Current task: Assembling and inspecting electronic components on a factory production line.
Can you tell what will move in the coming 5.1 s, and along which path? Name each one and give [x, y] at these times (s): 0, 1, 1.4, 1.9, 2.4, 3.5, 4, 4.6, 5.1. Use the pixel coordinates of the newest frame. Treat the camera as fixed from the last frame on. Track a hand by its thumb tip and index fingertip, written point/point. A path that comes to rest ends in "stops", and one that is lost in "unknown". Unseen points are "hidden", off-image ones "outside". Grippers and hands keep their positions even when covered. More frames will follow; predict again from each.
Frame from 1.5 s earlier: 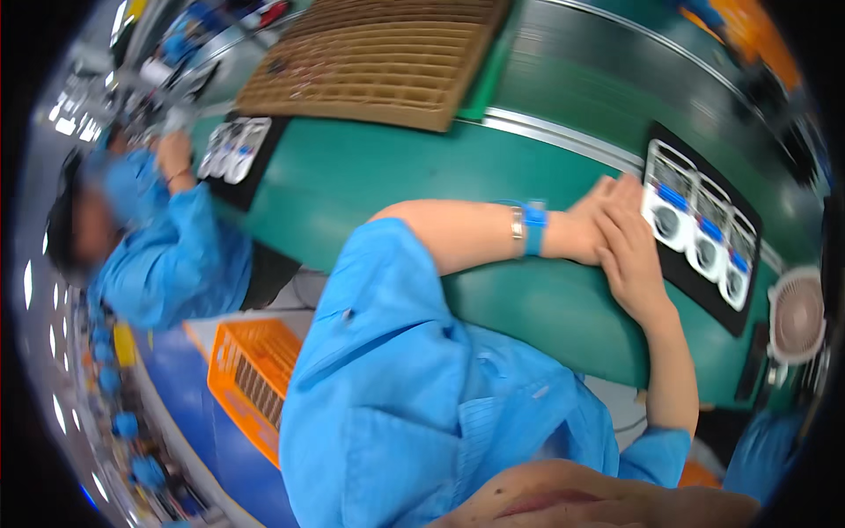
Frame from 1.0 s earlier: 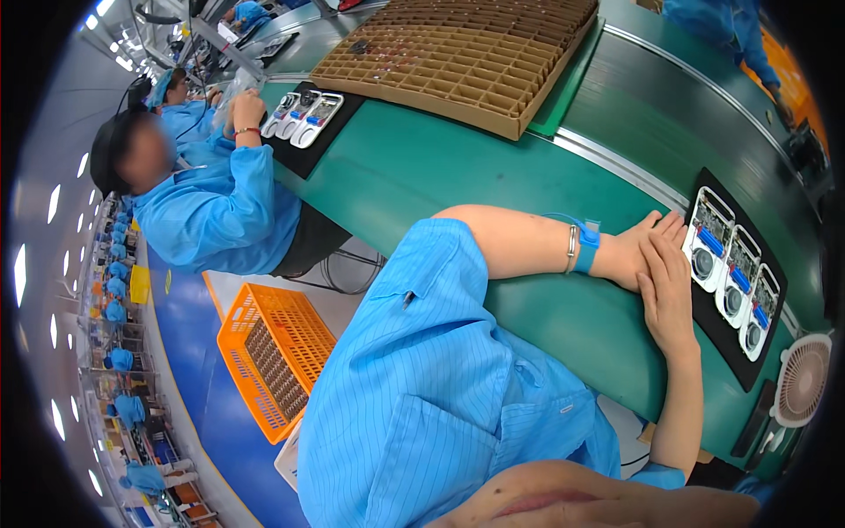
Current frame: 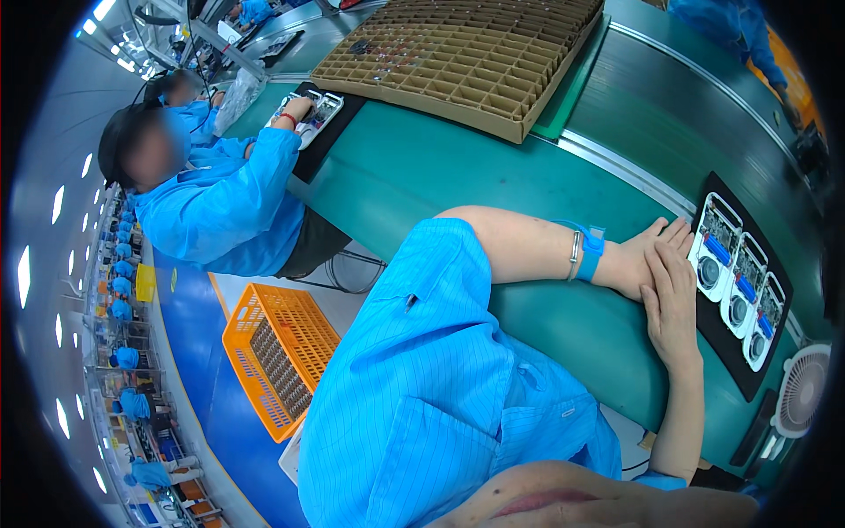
black foam tray with three white housings: [318, 125] [318, 125] [318, 125] [318, 125] [318, 125] [318, 125] [398, 163] [412, 179] [461, 233]
round speaker driver: hidden hidden hidden hidden [432, 133] [432, 133] [432, 133] [451, 144] [507, 206]
round speaker driver: hidden hidden hidden hidden [387, 121] [387, 121] [387, 121] [400, 137] [454, 191]
round speaker driver: hidden hidden hidden hidden [295, 100] [295, 100] [324, 125] [353, 150] [399, 198]
right hand: [648, 287]/[652, 251] [646, 290]/[651, 251] [646, 292]/[652, 253] [647, 290]/[651, 252] [646, 290]/[652, 251] [637, 293]/[647, 258] [628, 289]/[631, 259] [483, 263]/[493, 211] [512, 330]/[541, 282]

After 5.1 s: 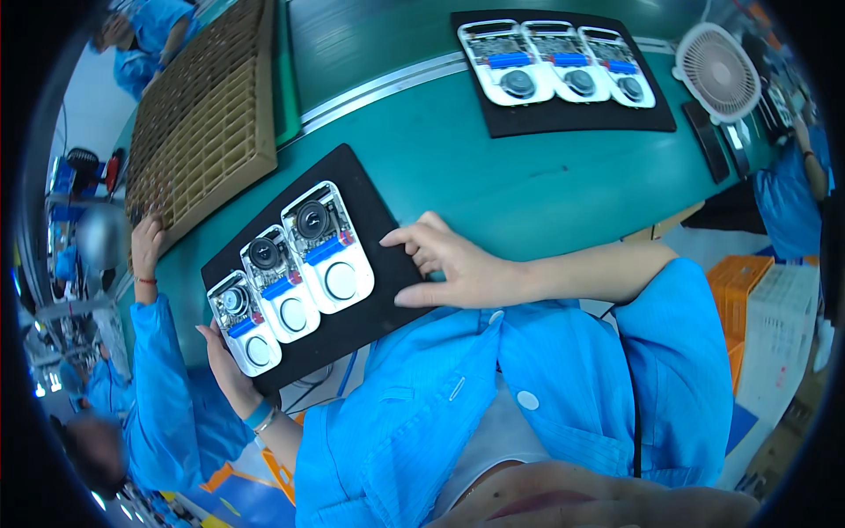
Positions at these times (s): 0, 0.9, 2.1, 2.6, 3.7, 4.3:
black foam tray with three white housings: [304, 275] [570, 82] stops
round speaker driver: [313, 219] [583, 21] [604, 21] hidden [633, 70] [635, 70]
round speaker driver: [264, 252] [525, 21] [560, 19] hidden hidden hidden
round speaker driver: [232, 300] [451, 38] [513, 24] stops
left hand: [199, 326]/[224, 306] [367, 45]/[377, 51] outside [596, 19]/outside [600, 48]/[597, 25] [597, 48]/[598, 27]
right hand: [408, 302]/[387, 242] [675, 98]/[666, 60] [601, 30]/[592, 6] [638, 60]/[629, 42] [625, 70]/[613, 58] [627, 71]/[612, 59]

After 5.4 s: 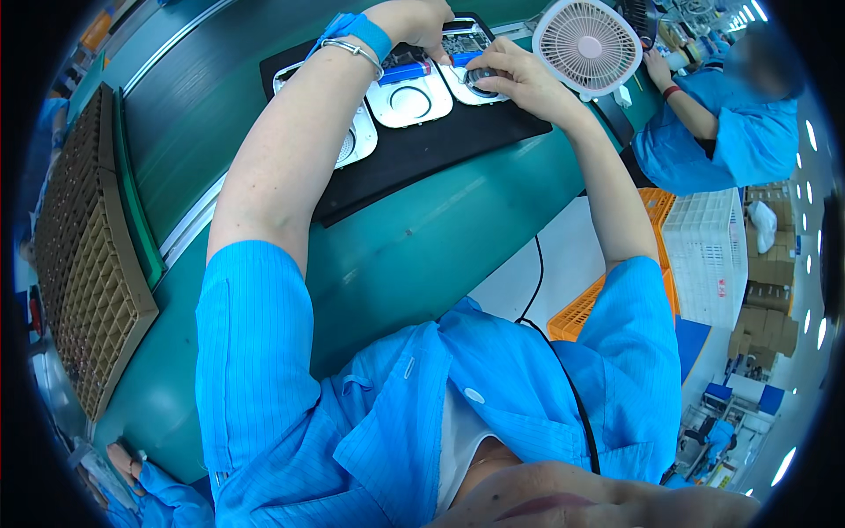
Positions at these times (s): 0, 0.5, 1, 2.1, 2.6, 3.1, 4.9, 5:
round speaker driver: hidden hidden hidden [392, 44] [420, 112] stops
left hand: [443, 64]/[442, 32] [444, 63]/[446, 16] [437, 62]/[443, 14] [363, 48]/[389, 18] [369, 72]/[392, 31] [372, 76]/[395, 28] [374, 84]/[398, 27] [373, 84]/[396, 27]
right hand: [477, 83]/[469, 69] [476, 85]/[470, 71] [473, 84]/[468, 69] [398, 45]/[381, 21] [432, 115]/[413, 97] [393, 123]/[401, 95] [402, 128]/[408, 92] [403, 128]/[408, 93]

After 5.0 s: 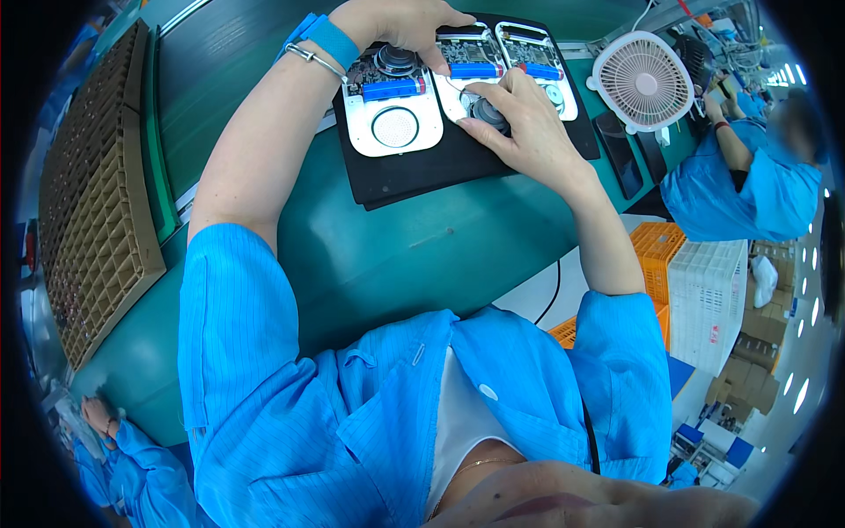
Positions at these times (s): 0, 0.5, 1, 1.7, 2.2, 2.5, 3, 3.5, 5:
round speaker driver: [396, 59] [396, 59] [396, 59] [396, 59] [396, 59] [397, 58] [412, 56] [404, 133] [406, 133]
left hand: [442, 75]/[473, 22] [442, 76]/[473, 23] [442, 76]/[474, 24] [441, 75]/[473, 23] [410, 16]/outside [364, 43]/[386, 3] [372, 67]/[396, 29] [372, 84]/[390, 27] [368, 102]/[398, 33]
right hand: [465, 126]/[475, 92] [466, 124]/[478, 93] [487, 109]/[495, 90] [477, 109]/[469, 88] [470, 85]/[465, 56] [412, 68]/[385, 44] [416, 68]/[399, 48] [403, 137]/[387, 100] [397, 139]/[382, 112]

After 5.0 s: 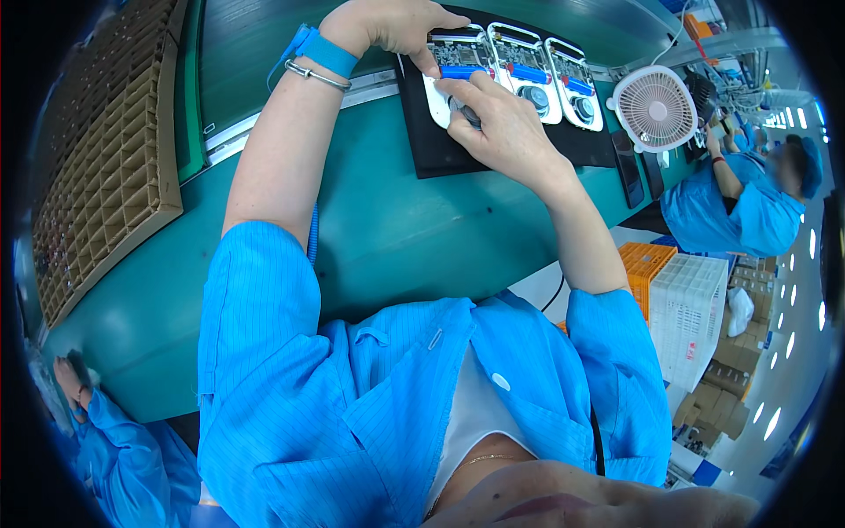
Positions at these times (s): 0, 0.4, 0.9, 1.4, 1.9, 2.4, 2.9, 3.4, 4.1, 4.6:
round speaker driver: [469, 114] [485, 111] [478, 86] [469, 103] stops
left hand: [430, 81]/[464, 26] [433, 77]/[463, 24] [431, 76]/[463, 25] [435, 78]/[466, 24] [436, 77]/[466, 22] [420, 72]/[465, 23] [424, 71]/[460, 20] [443, 121]/[484, 38] [521, 152]/[551, 94] [517, 184]/[549, 116]
right hand: [459, 117]/[446, 91] [480, 117]/[491, 93] [481, 91]/[476, 70] [472, 112]/[462, 88] [471, 115]/[466, 93] [470, 113]/[467, 87] [420, 270]/[412, 258] [412, 272]/[414, 257] [408, 268]/[411, 251] [418, 256]/[404, 242]

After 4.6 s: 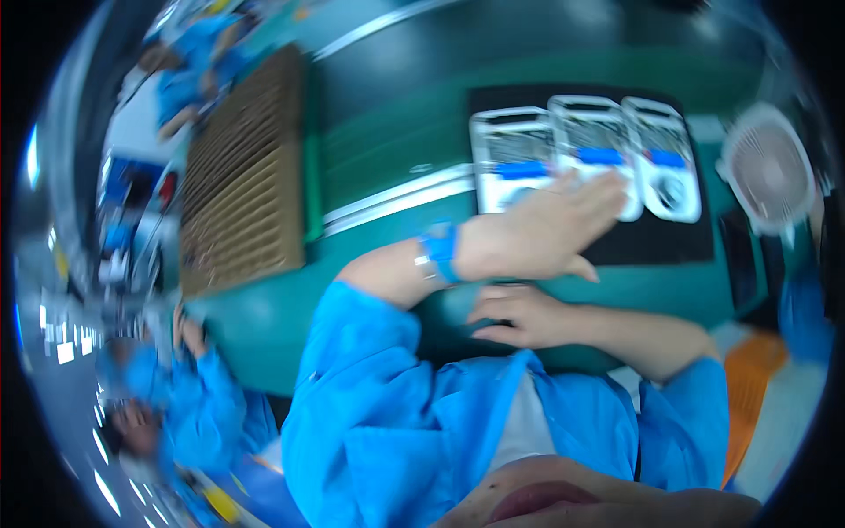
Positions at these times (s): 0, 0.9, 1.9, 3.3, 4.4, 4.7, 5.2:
left hand: [586, 280]/[621, 202] [541, 353]/[567, 329] [537, 352]/[563, 332] [531, 347]/[562, 327] [516, 341]/[546, 328] [528, 344]/[558, 329] [533, 355]/[560, 332]
right hand: [480, 339]/[472, 324] [500, 326]/[484, 307] [499, 327]/[481, 305] [496, 321]/[477, 303] [486, 320]/[464, 309] [498, 320]/[475, 307] [498, 330]/[480, 305]

